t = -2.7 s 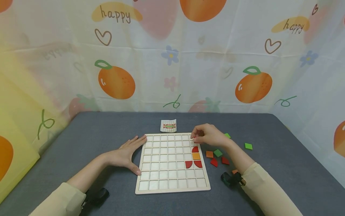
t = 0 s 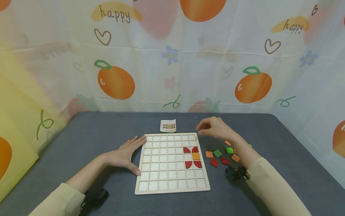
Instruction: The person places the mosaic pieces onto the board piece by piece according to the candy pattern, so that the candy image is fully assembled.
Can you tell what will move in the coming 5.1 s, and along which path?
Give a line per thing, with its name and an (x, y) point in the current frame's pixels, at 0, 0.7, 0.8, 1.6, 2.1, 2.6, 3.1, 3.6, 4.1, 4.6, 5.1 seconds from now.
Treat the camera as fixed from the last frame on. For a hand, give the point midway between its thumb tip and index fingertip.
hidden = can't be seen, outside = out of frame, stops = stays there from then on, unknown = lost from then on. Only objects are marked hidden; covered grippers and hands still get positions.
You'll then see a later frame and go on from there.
bright green square tile: (226, 136) (226, 136) (226, 136) (226, 136) (226, 136) (226, 136) (225, 134) (219, 132) (205, 136) (191, 145) (189, 155)
right hand: (194, 131) (216, 126) (218, 127) (222, 134) (221, 135) (222, 135) (220, 134) (213, 129) (199, 133) (186, 142) (184, 152)

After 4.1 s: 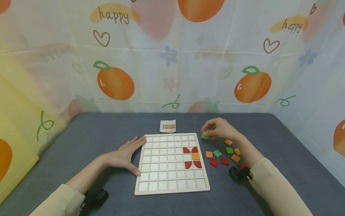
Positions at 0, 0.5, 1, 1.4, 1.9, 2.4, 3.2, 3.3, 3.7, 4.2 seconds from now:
bright green square tile: (205, 136) (190, 145) (188, 155) stops
right hand: (199, 133) (186, 142) (183, 152) (183, 154) (183, 155) (183, 152) (197, 143) (200, 141) (218, 136) (232, 139)

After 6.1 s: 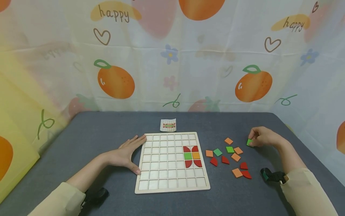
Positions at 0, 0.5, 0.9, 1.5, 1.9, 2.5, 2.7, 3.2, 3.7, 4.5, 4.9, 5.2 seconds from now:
bright green square tile: (250, 142) (240, 138) (224, 137) (204, 139) (192, 141) (180, 151) (180, 155) stops
right hand: (244, 142) (233, 137) (219, 137) (199, 136) (187, 138) (176, 148) (175, 151) (176, 154) (175, 155) (178, 149) (184, 145) (191, 144)

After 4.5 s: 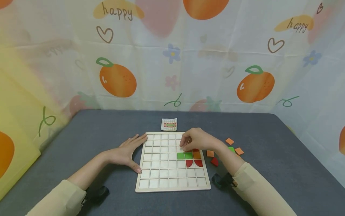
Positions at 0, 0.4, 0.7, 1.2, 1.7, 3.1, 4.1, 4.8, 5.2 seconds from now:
teal green square tile: (219, 152) (219, 152) (219, 152) (219, 152) (219, 152) (218, 149) (201, 143) (175, 148) (171, 152)
right hand: (179, 148) (185, 145) (192, 143) (204, 142) (213, 145) (217, 149) (196, 142) (170, 145) (167, 149)

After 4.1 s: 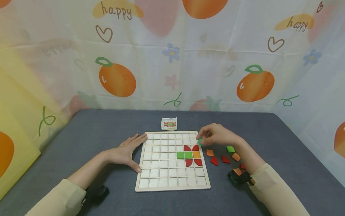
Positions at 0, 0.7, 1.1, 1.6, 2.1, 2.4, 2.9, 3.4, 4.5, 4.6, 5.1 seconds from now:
teal green square tile: (201, 142) (175, 147) (171, 151) (172, 155) stops
right hand: (196, 141) (170, 145) (166, 149) (167, 152) (168, 153) (168, 154) (167, 152) (173, 146) (212, 141) (215, 141) (224, 147)

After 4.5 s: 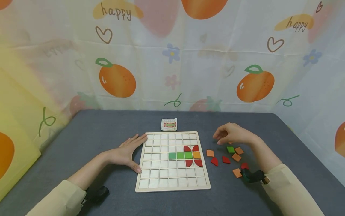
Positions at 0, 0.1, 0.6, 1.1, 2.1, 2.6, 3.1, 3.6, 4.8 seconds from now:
bright green square tile: (231, 149) (231, 149) (231, 149) (230, 149) (228, 147) (216, 144) (197, 146) (181, 149) (163, 156)
right hand: (212, 141) (215, 141) (224, 147) (225, 150) (224, 146) (211, 143) (193, 145) (177, 147) (159, 154)

